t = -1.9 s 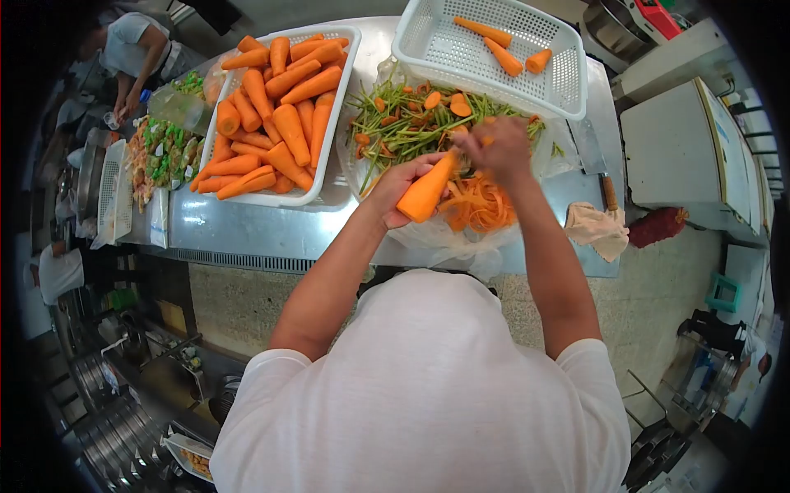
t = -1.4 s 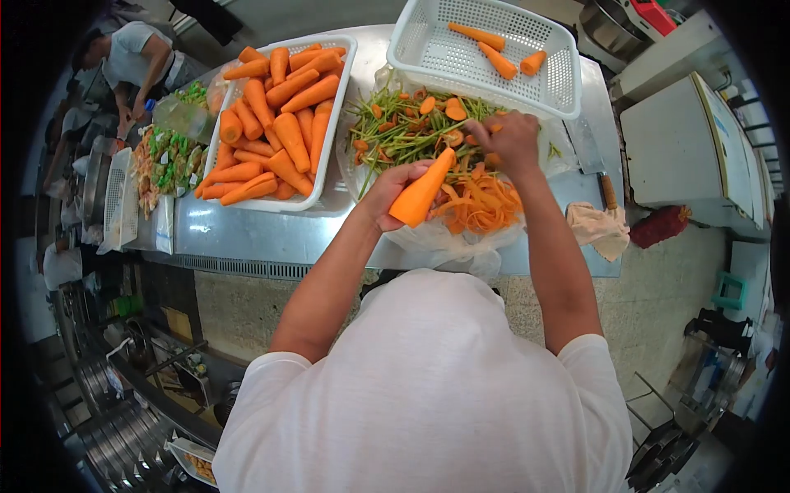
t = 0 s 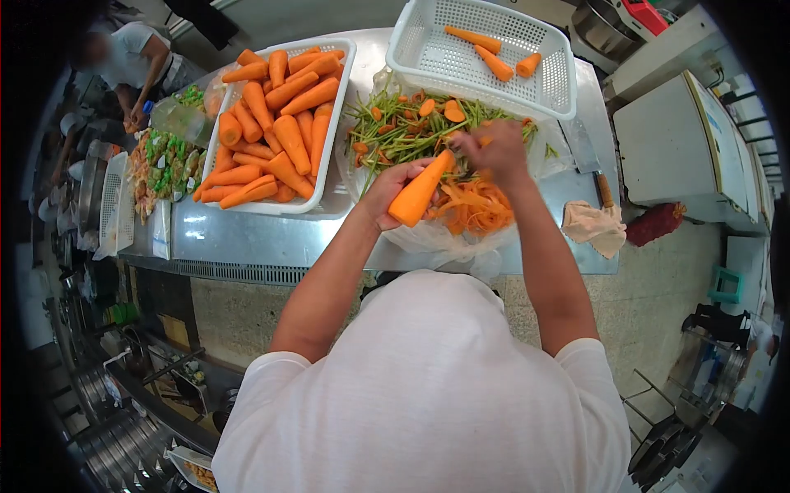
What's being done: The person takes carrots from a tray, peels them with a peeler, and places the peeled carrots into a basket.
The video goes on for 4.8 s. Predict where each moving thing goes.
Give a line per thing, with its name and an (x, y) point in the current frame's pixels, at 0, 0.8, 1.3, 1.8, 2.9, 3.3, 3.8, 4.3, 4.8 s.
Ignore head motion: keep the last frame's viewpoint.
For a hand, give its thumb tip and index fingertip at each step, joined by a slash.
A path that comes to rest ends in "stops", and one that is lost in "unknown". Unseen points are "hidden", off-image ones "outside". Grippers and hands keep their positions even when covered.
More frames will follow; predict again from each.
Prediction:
black vegetable peeler: (459, 158) (440, 202) (494, 181) (480, 198) (450, 214) (491, 190) (482, 170) (522, 174) (508, 182)
tapered carrot: (420, 190) (426, 195) (433, 179) (456, 48) stops
split carrot: (251, 191) (251, 191) (251, 191) (251, 191) (251, 191) (251, 191) (251, 191) (255, 188) (271, 173)
left hand: (419, 165)/(442, 162) (430, 167)/(448, 165) (432, 150)/(445, 161) (487, 185)/(495, 171) (453, 184)/(456, 180) (291, 163)/(277, 160) (299, 169)/(274, 153) (266, 197)/(258, 177) (290, 177)/(278, 155)
right hand: (452, 147)/(473, 152) (439, 181)/(459, 186) (503, 154)/(508, 177) (468, 195)/(481, 190) (450, 213)/(458, 199) (477, 206)/(484, 191) (477, 183)/(477, 163) (510, 183)/(512, 171) (495, 194)/(497, 182)

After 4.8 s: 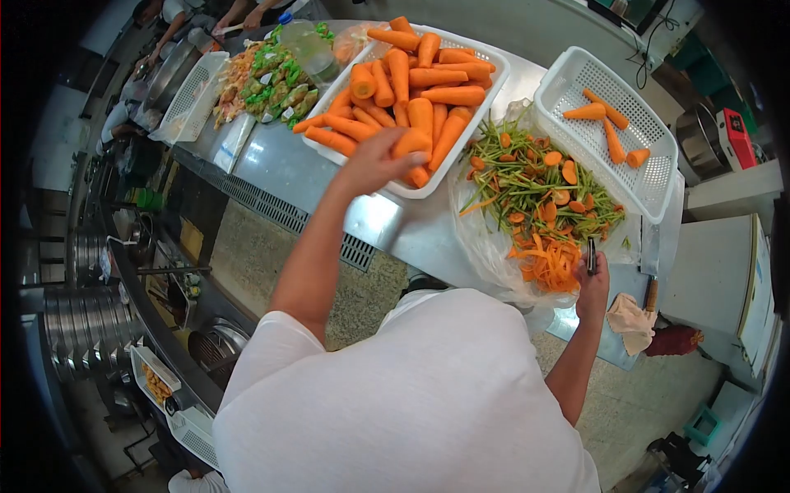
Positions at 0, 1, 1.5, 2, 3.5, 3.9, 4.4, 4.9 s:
black vegetable peeler: (591, 256) (567, 237) (571, 227) (562, 225) (557, 223) (568, 237) (558, 212) (521, 195)
split carrot: (401, 147) (520, 246) (526, 248) (523, 245) (506, 236) (528, 236) (502, 200) (404, 111)
left hand: (422, 161)/(414, 134) (540, 239)/(540, 223) (545, 242)/(541, 229) (537, 226)/(538, 222) (526, 219)/(529, 220) (545, 217)/(537, 238) (511, 172)/(520, 196) (398, 101)/(429, 97)
right hand: (576, 261)/(582, 252) (574, 216)/(579, 227) (577, 209)/(581, 221) (569, 207)/(574, 218) (561, 210)/(564, 230) (577, 221)/(574, 244) (574, 194)/(571, 211) (537, 174)/(534, 202)

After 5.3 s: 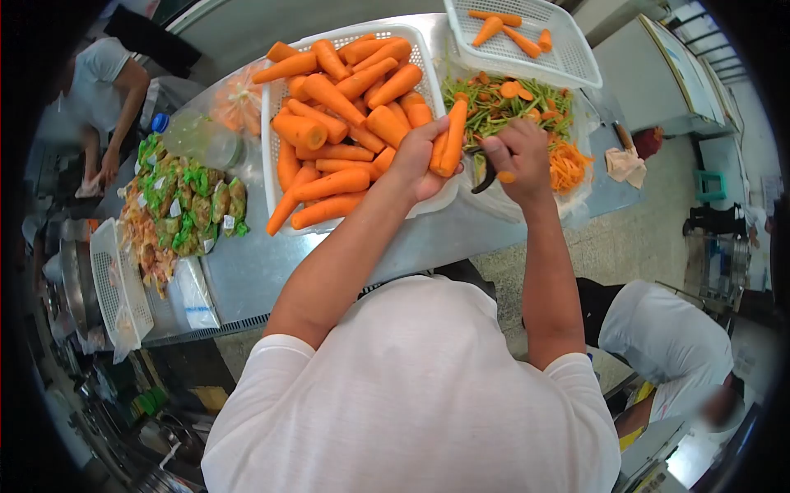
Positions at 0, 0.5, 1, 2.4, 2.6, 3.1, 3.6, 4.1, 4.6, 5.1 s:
black vegetable peeler: (485, 171) (529, 124) (533, 123) (539, 82) (521, 89) (527, 97) (526, 108) (549, 148) (560, 194) (580, 144)
split carrot: (451, 138) (494, 147) (507, 136) (506, 97) (506, 97) (506, 97) (508, 99) (525, 132) (528, 181) (508, 174)
left hand: (442, 118)/(461, 127) (489, 124)/(500, 138) (504, 116)/(518, 116) (455, 157)/(459, 149) (418, 176)/(425, 166) (428, 191)/(434, 187) (445, 178)/(452, 177) (493, 161)/(494, 156) (498, 153)/(510, 156) (486, 148)/(492, 152)
right hand: (483, 139)/(500, 146) (523, 105)/(542, 119) (530, 104)/(544, 116) (544, 77)/(536, 87) (524, 74)/(521, 81) (528, 84)/(521, 91) (523, 91)/(517, 96) (555, 128)/(530, 126) (574, 176)/(538, 161) (580, 154)/(584, 142)

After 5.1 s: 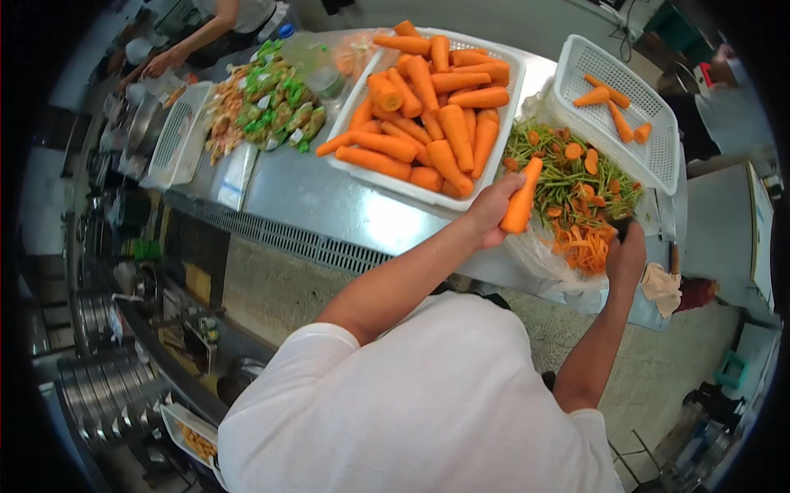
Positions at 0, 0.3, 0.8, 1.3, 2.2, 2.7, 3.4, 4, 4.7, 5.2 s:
black vegetable peeler: (620, 228) (610, 236) (591, 235) (635, 183) (587, 214) (592, 206) (589, 215) (623, 238) (619, 243) (591, 260)
split carrot: (522, 197) (533, 194) (580, 208) (586, 219) (571, 206) (573, 207) (600, 163) (598, 161) (577, 202) (569, 222)
left hand: (522, 176)/(529, 187) (528, 173)/(539, 186) (570, 184)/(583, 190) (578, 196)/(586, 205) (571, 182)/(579, 188) (574, 182)/(583, 183) (576, 182)/(584, 186) (579, 163)/(587, 159) (564, 163)/(582, 171) (567, 193)/(582, 201)
right hand: (616, 237)/(625, 228) (607, 248)/(617, 237) (590, 228)/(604, 228) (623, 178)/(636, 185) (587, 196)/(604, 197) (586, 199)/(606, 200) (592, 193)/(602, 194) (615, 248)/(619, 242) (633, 242)/(617, 234) (586, 244)/(603, 243)

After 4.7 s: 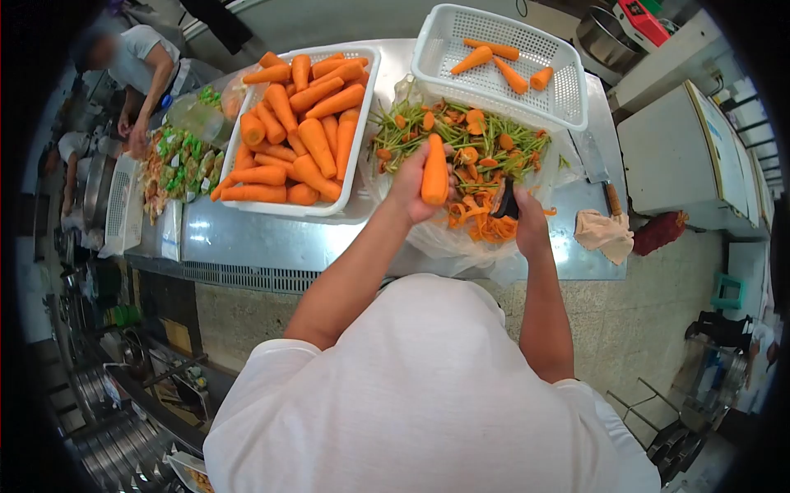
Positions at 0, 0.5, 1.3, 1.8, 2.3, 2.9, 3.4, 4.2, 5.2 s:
black vegetable peeler: (505, 200) (450, 228) (436, 215) (504, 161) (445, 202) (435, 211) (463, 180) (517, 188) (494, 230)
split carrot: (434, 171) (426, 194) (429, 192) (424, 183) (435, 191) (429, 194) (431, 187) (423, 189) (421, 189)
left hand: (416, 137)/(441, 138) (424, 166)/(446, 168) (423, 162)/(446, 167) (415, 160)/(442, 160) (429, 164)/(451, 166) (425, 168)/(442, 163) (427, 169)/(447, 160) (415, 165)/(440, 161) (420, 164)/(450, 170)
right hand: (520, 193)/(502, 190) (436, 213)/(463, 206) (428, 196)/(454, 191) (500, 138)/(515, 157) (440, 186)/(466, 179) (423, 196)/(450, 188) (458, 162)/(488, 168) (522, 168)/(527, 189) (491, 205)/(499, 211)

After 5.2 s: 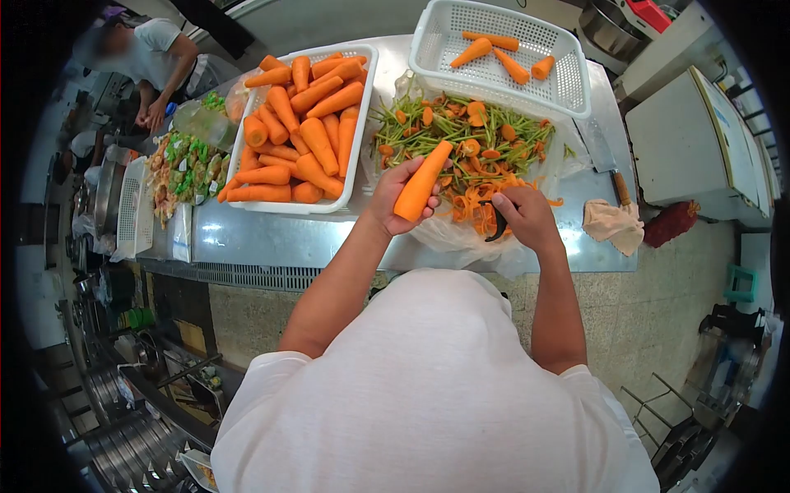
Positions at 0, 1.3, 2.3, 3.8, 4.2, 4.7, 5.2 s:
black vegetable peeler: (496, 222) (502, 182) (483, 159) (461, 164) (471, 154) (465, 154) (456, 152)
split carrot: (422, 182) (478, 60) stops
thick carrot: (318, 144) (318, 144) (444, 187) (428, 188) (431, 188) (430, 184) (426, 181)
left hand: (418, 157)/(449, 162) (333, 137)/(303, 122) (458, 182)/(459, 165) (435, 169)/(439, 162) (438, 165)/(444, 166) (428, 159)/(442, 165) (421, 153)/(436, 161)
right hand: (492, 196)/(501, 202) (499, 190)/(503, 176) (482, 131)/(494, 150) (465, 132)/(474, 154) (463, 127)/(475, 150) (458, 131)/(471, 151) (454, 122)/(466, 143)

